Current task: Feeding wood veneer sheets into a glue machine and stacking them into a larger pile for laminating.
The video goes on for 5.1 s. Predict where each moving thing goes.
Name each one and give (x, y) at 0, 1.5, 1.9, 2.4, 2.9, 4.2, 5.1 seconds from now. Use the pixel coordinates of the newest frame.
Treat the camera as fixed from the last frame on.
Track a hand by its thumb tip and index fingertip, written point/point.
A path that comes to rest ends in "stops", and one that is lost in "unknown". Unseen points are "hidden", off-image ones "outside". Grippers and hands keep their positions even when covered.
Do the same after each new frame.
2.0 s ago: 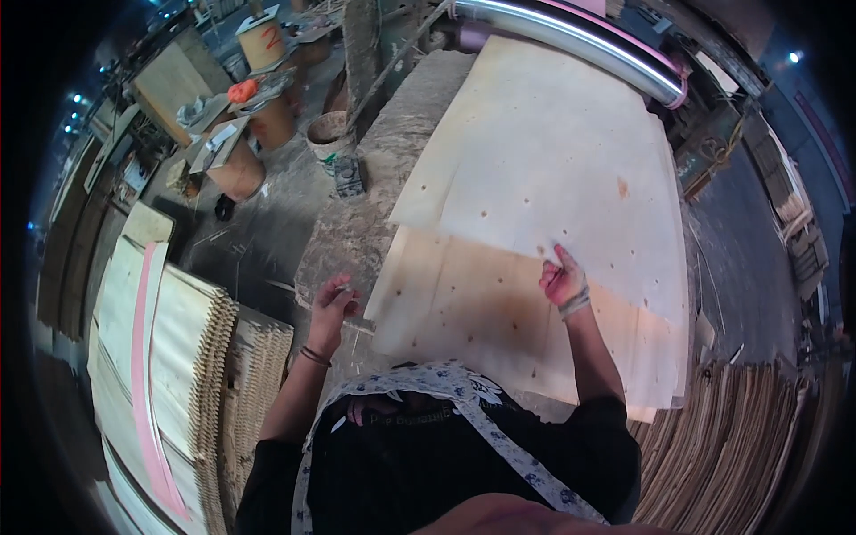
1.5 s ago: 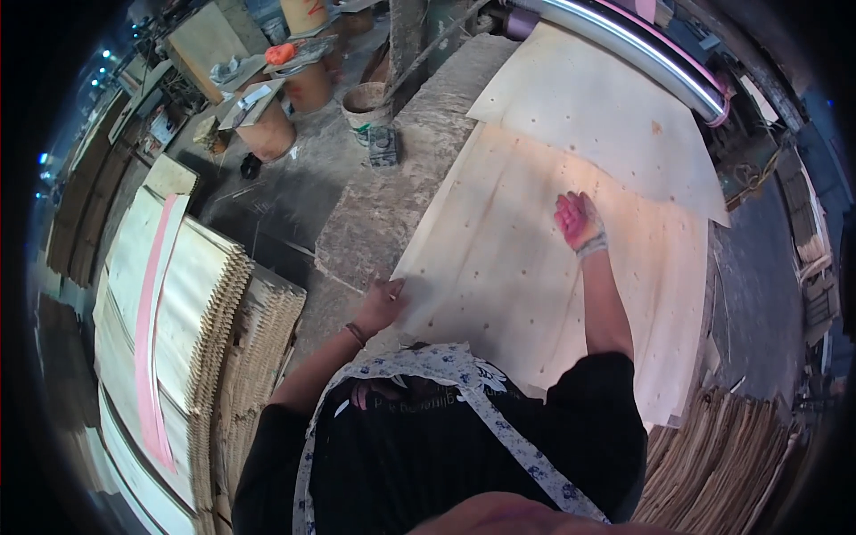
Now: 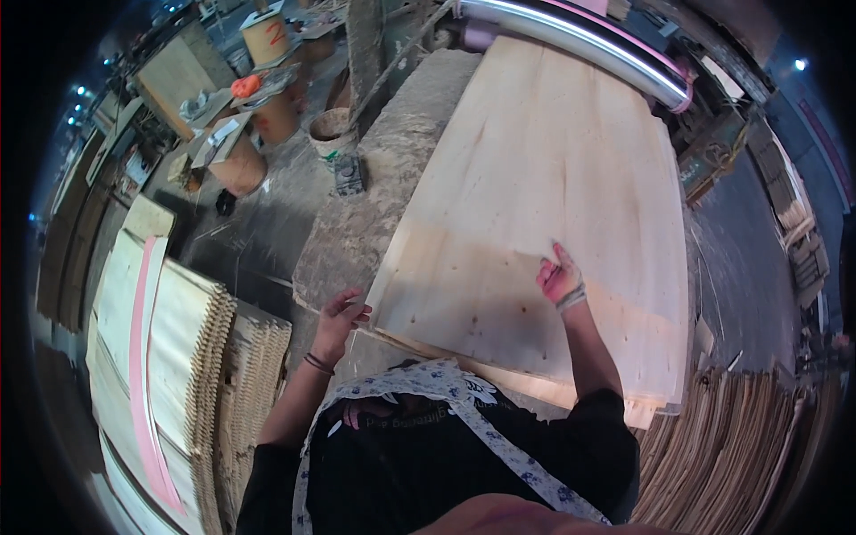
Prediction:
streaked veneer sheet with small knots: (548, 160) (569, 62) hidden hidden hidden hidden hidden
veneer sheet with tan grain streaks: (515, 308) (535, 221) (552, 156) (571, 112) (571, 112) hidden hidden
wavy pale veneer sheet: hidden hidden (509, 310) (509, 310) (549, 224) (559, 135) hidden
left hand: (361, 306)/(361, 291) (375, 267)/(375, 267) (359, 279)/(364, 280) (390, 309)/(381, 294) (398, 282)/(397, 259) (354, 305)/(351, 291) (376, 288)/(376, 278)
right hand: (562, 246)/(555, 246) (573, 330)/(555, 335) (576, 256)/(568, 258) (550, 216)/(532, 220) (530, 365)/(501, 372) (555, 197)/(546, 196) (646, 397)/(640, 392)

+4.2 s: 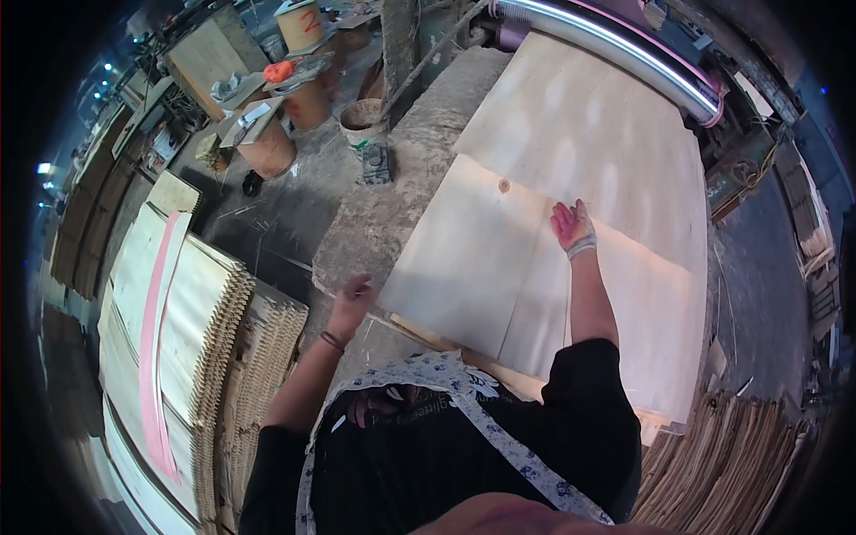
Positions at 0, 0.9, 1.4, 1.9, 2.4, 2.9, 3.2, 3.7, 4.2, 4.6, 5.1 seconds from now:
narrow pale veneer panel: (568, 288) (568, 288) (605, 285) (619, 238) (589, 128) (598, 107) (598, 107) (598, 107) hidden hidden hidden
veneer sheet with two knots: (642, 314) (642, 314) (642, 314) (642, 314) (642, 314) (642, 314) (642, 314) (626, 246) (631, 247) (625, 238) (623, 241)
left hand: (372, 292)/(370, 279) (395, 277)/(395, 267) (393, 282)/(391, 271) (391, 286)/(389, 276) (386, 291)/(386, 281) (433, 299)/(432, 276) (462, 305)/(465, 289) (498, 340)/(497, 339) (527, 330)/(524, 330) (472, 314)/(473, 315) (430, 323)/(430, 285)
right hand: (581, 202)/(572, 200) (653, 413)/(647, 408) (615, 373)/(607, 382) (607, 335)/(587, 338) (594, 192)/(588, 194) (608, 288)/(590, 281) (584, 370)/(565, 360) (567, 374)/(549, 366) (586, 371)/(548, 362) (554, 347)/(531, 351) (542, 347)/(519, 356)

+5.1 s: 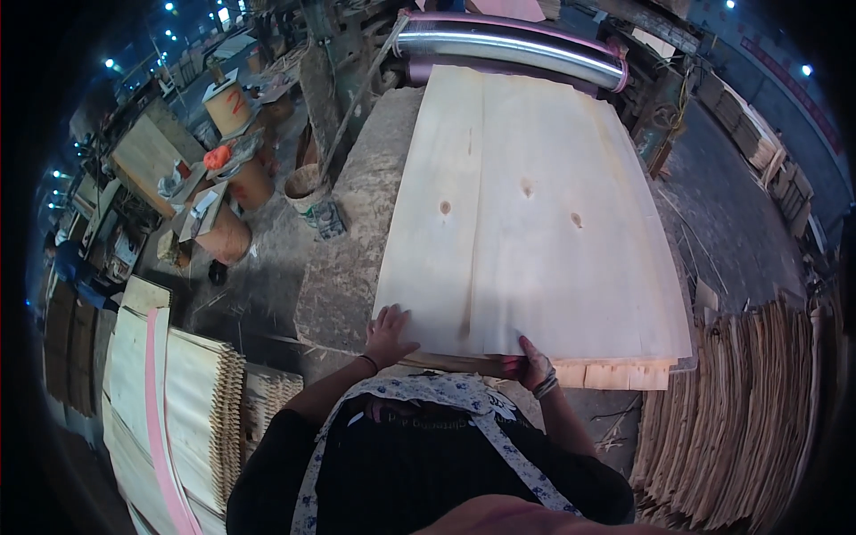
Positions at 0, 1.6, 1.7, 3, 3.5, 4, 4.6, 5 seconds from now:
veneer sheet with two knots: (559, 211) (545, 216) stops

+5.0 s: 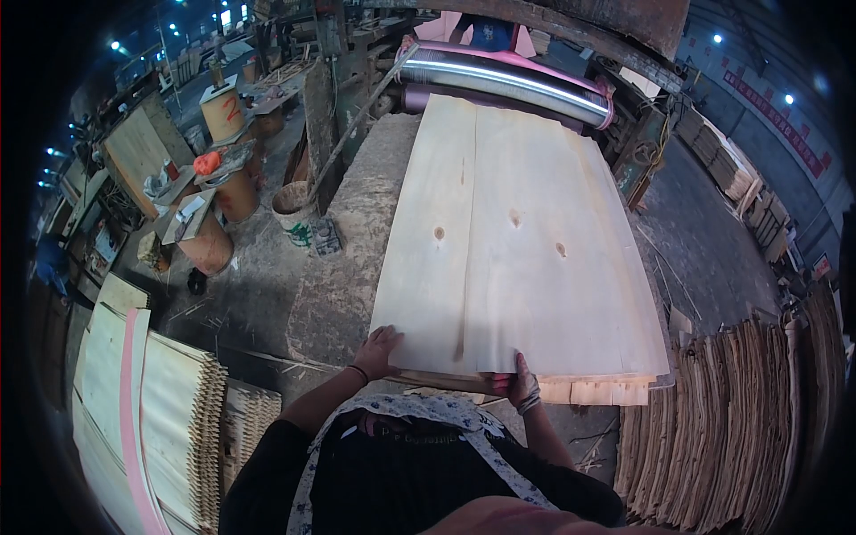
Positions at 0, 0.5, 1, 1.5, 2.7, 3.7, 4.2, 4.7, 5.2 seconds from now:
veneer sheet with two knots: (544, 238) (546, 240) (548, 240) (547, 237) (540, 176) (540, 191) (538, 202) (515, 235) (468, 230)
right hand: (524, 352)/(499, 368) (524, 353)/(500, 370) (524, 352)/(500, 369) (528, 349)/(502, 363) (515, 354)/(489, 368) (513, 365)/(496, 374) (515, 360)/(494, 366) (526, 344)/(510, 350) (526, 332)/(518, 333)

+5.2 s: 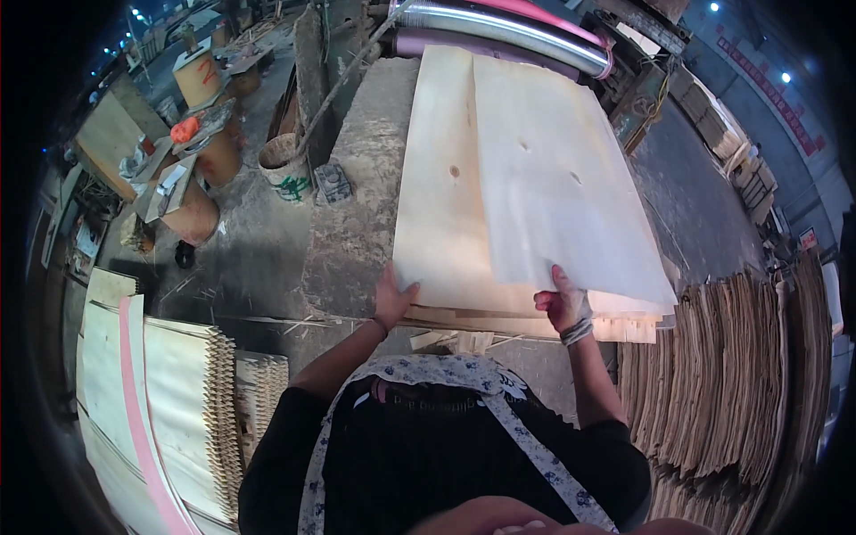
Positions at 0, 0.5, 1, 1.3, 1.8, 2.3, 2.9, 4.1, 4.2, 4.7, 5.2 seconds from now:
veneer sheet with two knots: (555, 165) (576, 123) (580, 76) (580, 76) (580, 76) hidden hidden hidden hidden hidden hidden
wide veneer sheet with three knots: (451, 187) (451, 187) (451, 187) (521, 176) (526, 172) (523, 145) (524, 102) hidden hidden hidden hidden
long thin veneer strip: hidden hidden hidden hidden hidden (532, 286) (532, 286) (564, 202) (563, 204) (590, 217) (617, 224)
left hand: (415, 287)/(394, 261) (408, 294)/(384, 267) (398, 288)/(383, 266) (409, 271)/(401, 249) (416, 251)/(413, 230) (384, 257)/(386, 249) (409, 298)/(399, 282) (410, 298)/(405, 283) (407, 288)/(402, 269) (456, 289)/(456, 275) (398, 290)/(399, 280)
right hand: (558, 269)/(547, 271) (531, 215)/(529, 219) (496, 177)/(483, 182) (503, 276)/(484, 295) (567, 294)/(540, 296) (553, 241)/(549, 242) (521, 194)/(510, 196) (568, 286)/(583, 278) (559, 280)/(582, 278) (551, 293)/(565, 284) (574, 326)/(597, 312)

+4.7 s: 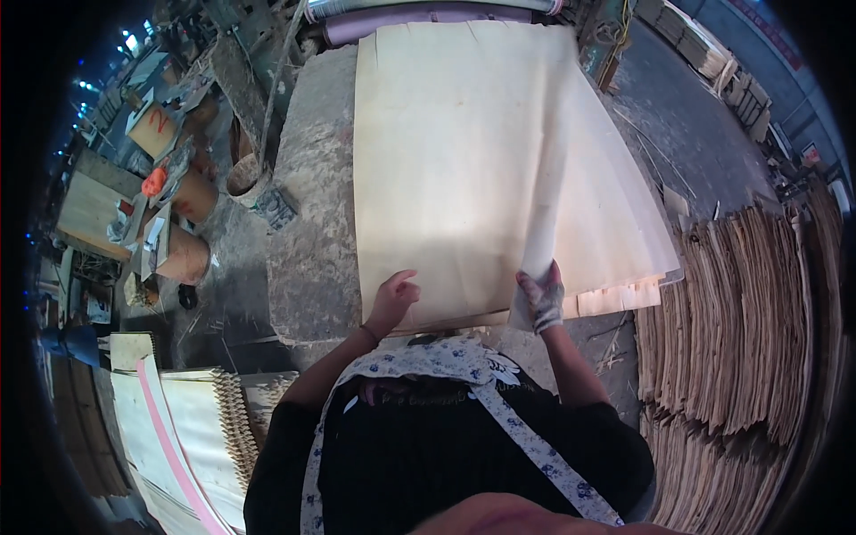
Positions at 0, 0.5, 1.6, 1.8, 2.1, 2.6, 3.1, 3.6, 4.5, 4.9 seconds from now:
long thin veneer strip: (548, 181) (585, 183) (670, 183) hidden hidden hidden hidden hidden hidden hidden
plain yellowish veneer sheet: (481, 167) (481, 167) (492, 163) (476, 164) (464, 130) (456, 83) (423, 37) (423, 37) hidden hidden
smooth whitish veneer sheet: hidden hidden hidden hidden (490, 191) (490, 191) (490, 191) (467, 177) (425, 119) (429, 86)
left hand: (416, 290)/(414, 274) (359, 302)/(359, 291) (373, 280)/(371, 272) (354, 294)/(351, 287) (347, 286)/(347, 276) (378, 303)/(371, 294) (428, 295)/(422, 297) (390, 275)/(394, 262) (320, 285)/(328, 283) (359, 301)/(360, 296)
right hand: (522, 275)/(541, 258) (556, 306)/(582, 285) (540, 302)/(514, 321) (552, 289)/(524, 299) (524, 240)/(516, 242) (493, 158)/(482, 164) (516, 284)/(499, 305) (566, 282)/(541, 290) (451, 241)/(441, 253) (442, 145)/(433, 149)

